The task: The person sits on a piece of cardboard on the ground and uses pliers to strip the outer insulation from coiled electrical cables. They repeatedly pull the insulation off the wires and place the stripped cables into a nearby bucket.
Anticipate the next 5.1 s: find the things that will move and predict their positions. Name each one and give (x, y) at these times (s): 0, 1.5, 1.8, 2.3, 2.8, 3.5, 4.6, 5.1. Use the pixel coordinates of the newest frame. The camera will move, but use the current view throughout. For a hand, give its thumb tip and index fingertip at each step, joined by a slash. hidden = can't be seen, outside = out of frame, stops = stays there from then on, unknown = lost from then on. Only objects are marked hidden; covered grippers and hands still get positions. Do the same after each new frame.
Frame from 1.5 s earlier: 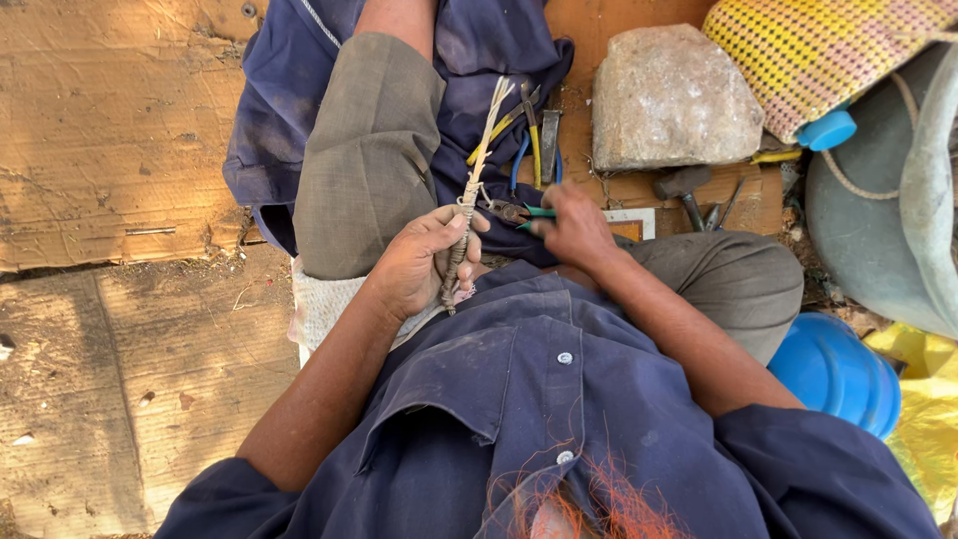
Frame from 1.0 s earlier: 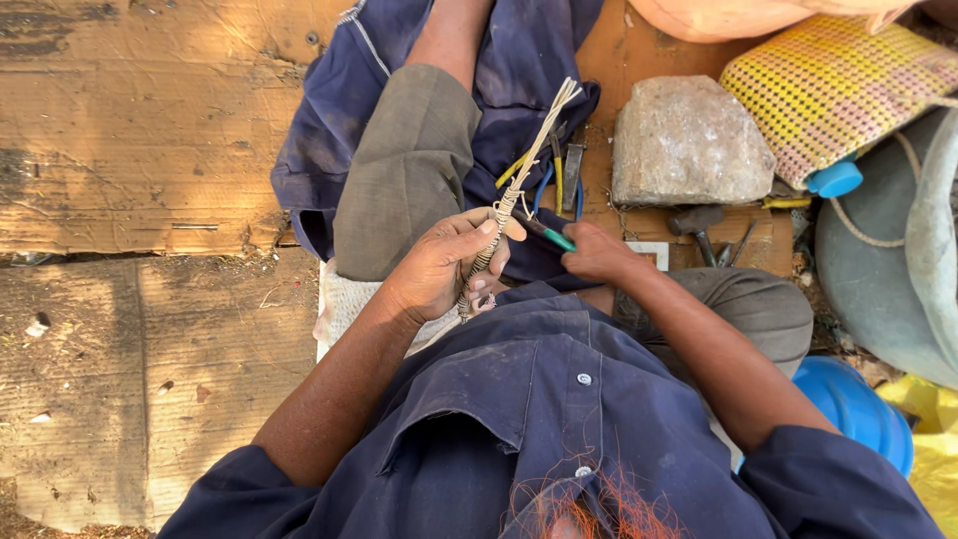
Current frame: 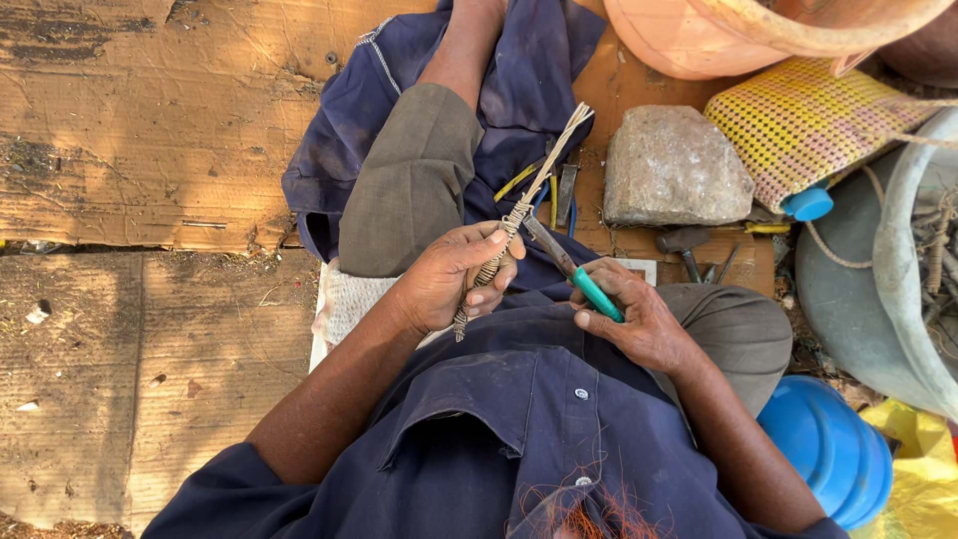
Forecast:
coiled wire-wrapped cable: (516, 219) (535, 225) (523, 200) (530, 239) (516, 221) (475, 194) (485, 208) (491, 215)
green-handled pliers: (576, 274) (620, 278) (632, 279) (634, 211) (660, 233) (629, 268) (626, 225) (534, 277)
left hand: (498, 233)/(513, 255) (521, 240)/(510, 234) (506, 220)/(497, 214) (506, 255)/(496, 247) (502, 235)/(486, 230) (474, 206)/(457, 208) (482, 218)/(485, 240) (484, 220)/(497, 232)
right hand: (574, 320)/(574, 298) (612, 332)/(630, 322) (635, 333)/(654, 316) (659, 252)/(656, 239) (713, 282)/(694, 257) (666, 321)/(656, 303) (634, 272)/(645, 259) (544, 296)/(550, 291)

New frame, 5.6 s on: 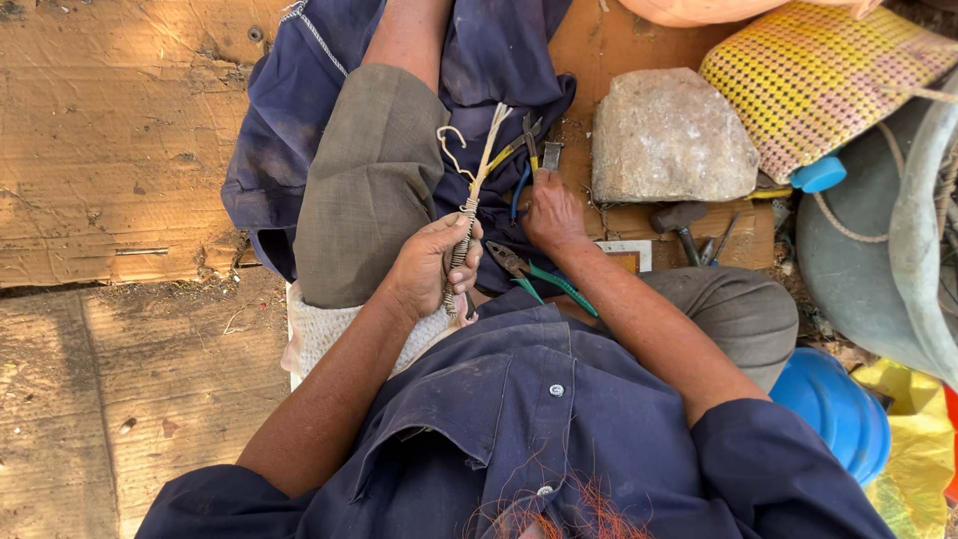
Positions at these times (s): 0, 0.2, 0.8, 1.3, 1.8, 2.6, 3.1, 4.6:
coiled wire-wrapped cable: (470, 210) (470, 210) (470, 207) (544, 225) (539, 232) (553, 217) (558, 206) (531, 228)
yellow-handled cutters: (521, 148) (518, 144) (565, 212) (605, 290) (595, 291) (593, 277) (597, 260) (558, 258)
left hand: (463, 217)/(475, 233) (465, 216)/(476, 233) (470, 206)/(486, 223) (536, 229)/(549, 245) (540, 239)/(550, 244) (554, 227)/(556, 236) (557, 210)/(563, 224) (520, 229)/(539, 240)
right hand: (532, 203)/(542, 181) (531, 193)/(544, 175) (580, 240)/(565, 219) (594, 308)/(577, 313) (568, 302)/(592, 259) (564, 283)/(581, 285) (565, 278)/(580, 278) (528, 258)/(547, 251)

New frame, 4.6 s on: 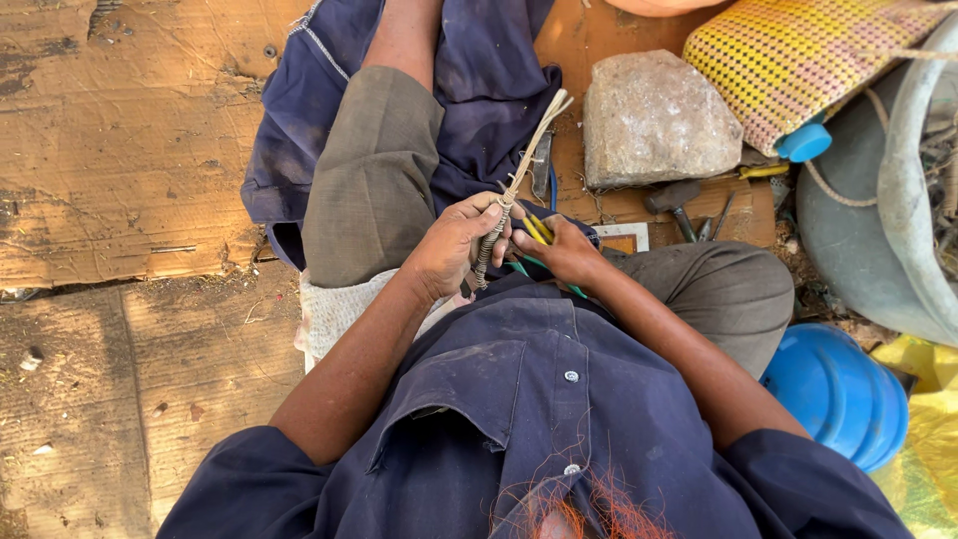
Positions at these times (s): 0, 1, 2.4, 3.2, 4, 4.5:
coiled wire-wrapped cable: (507, 201) (470, 206) (484, 213) (489, 213) (491, 278) (472, 219)
green-handled pliers: (527, 264) (532, 244) (557, 248) (558, 248) (573, 239) (571, 238)
yellow-handled cutters: (533, 226) (447, 258) stops
left hand: (496, 202)/(516, 212) (464, 224)/(491, 221) (487, 230)/(484, 217) (481, 224)/(482, 240) (479, 285)/(461, 301) (470, 220)/(471, 249)
right hand: (516, 238)/(537, 233) (560, 276)/(562, 265) (557, 298)/(558, 279) (557, 295)/(569, 287) (643, 257)/(609, 230) (596, 288)/(612, 271)

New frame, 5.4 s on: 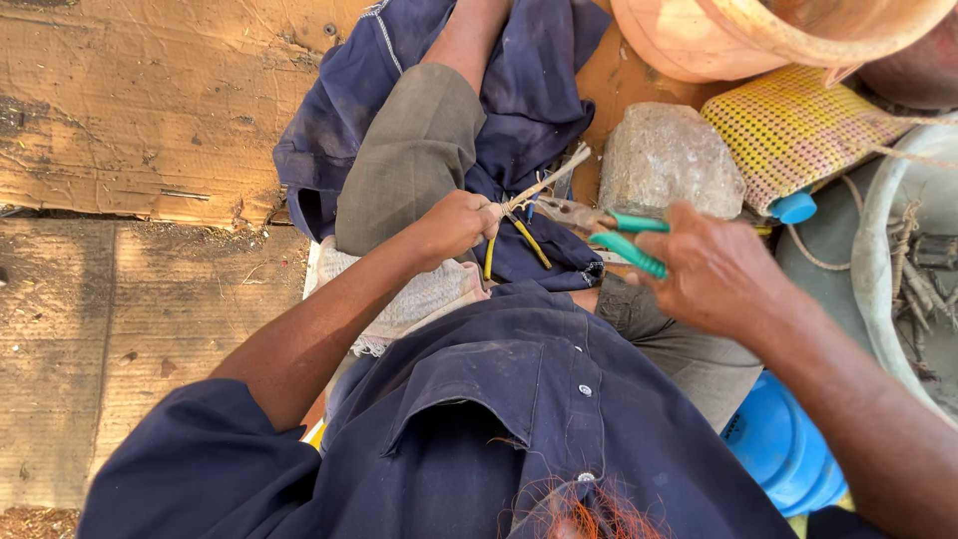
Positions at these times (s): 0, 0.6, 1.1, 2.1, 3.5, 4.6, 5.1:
coiled wire-wrapped cable: (506, 208) (513, 261) (478, 191) (468, 202) (508, 239) (503, 217) (516, 204)
green-handled pliers: (602, 226) (613, 200) (618, 265) (653, 258) (673, 211) (566, 254) (574, 263)
left hand: (502, 213)/(492, 238) (503, 256)/(478, 280) (469, 195)/(465, 226) (461, 203)/(457, 235) (491, 232)/(485, 265) (492, 216)/(500, 248) (510, 217)/(509, 237)
right hand: (633, 282)/(654, 264) (642, 248)/(656, 228) (621, 316)/(636, 308) (654, 311)/(668, 290) (665, 268)/(683, 233) (577, 289)/(588, 276) (572, 314)/(572, 306)

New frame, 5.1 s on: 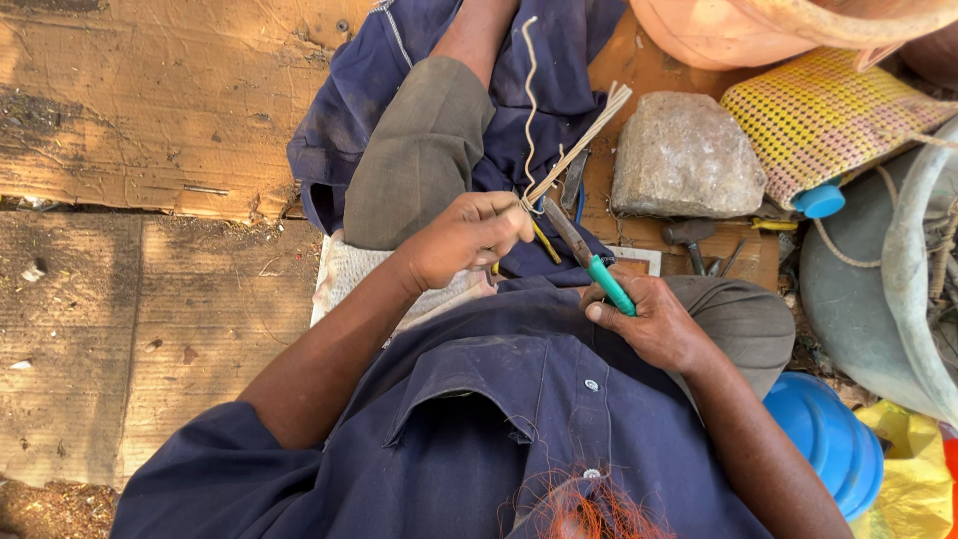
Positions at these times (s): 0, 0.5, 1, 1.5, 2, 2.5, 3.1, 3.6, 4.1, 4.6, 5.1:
coiled wire-wrapped cable: (528, 202) (533, 192) (551, 228) (536, 203) (562, 216) (571, 252) (569, 246) (527, 197) (518, 190) (518, 181) (524, 177)
green-handled pliers: (590, 262) (593, 256) (587, 240) (566, 255) (555, 249) stops
left hand: (522, 215)/(522, 235) (528, 205)/(526, 213) (537, 216)/(535, 261) (524, 211)/(525, 226) (546, 235)/(539, 224) (554, 249)/(557, 286) (553, 239)/(555, 274) (516, 207)/(526, 226) (507, 199)/(520, 214) (504, 190)/(520, 204) (509, 185)/(526, 201)
right hand: (587, 313)/(587, 305) (584, 303)/(581, 304) (578, 287)/(577, 277) (568, 288)/(585, 277) (574, 234)/(555, 248) (560, 222)/(565, 229) (596, 197)/(570, 213) (750, 80)/(731, 118) (599, 195)/(603, 197) (566, 190)/(572, 187) (701, 23)/(694, 40)

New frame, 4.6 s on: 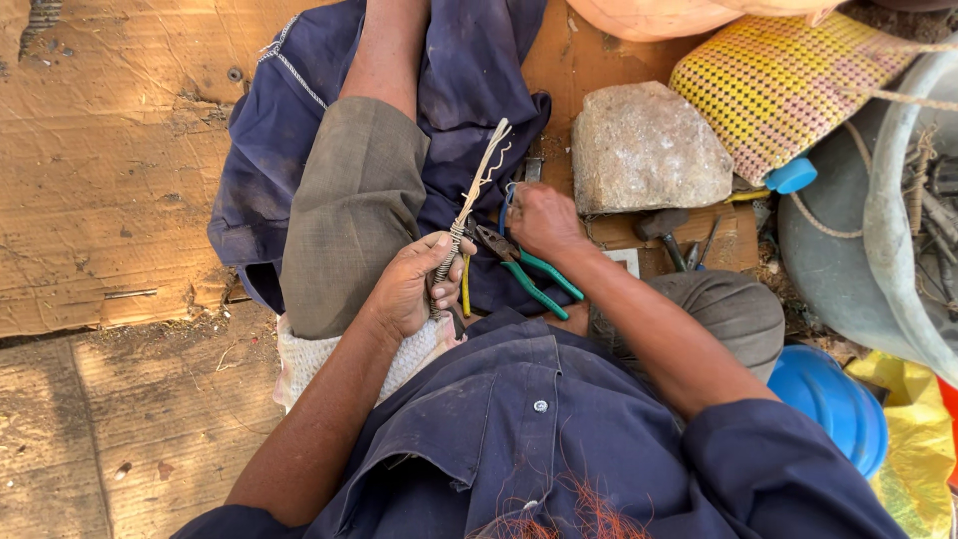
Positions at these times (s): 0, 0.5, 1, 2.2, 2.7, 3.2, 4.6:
right hand: (515, 206)/(520, 200) (629, 47)/(624, 66) (587, 233)/(597, 234) (595, 244)/(597, 237) (594, 257)/(622, 217) (630, 238)/(658, 223) (545, 231)/(556, 207)

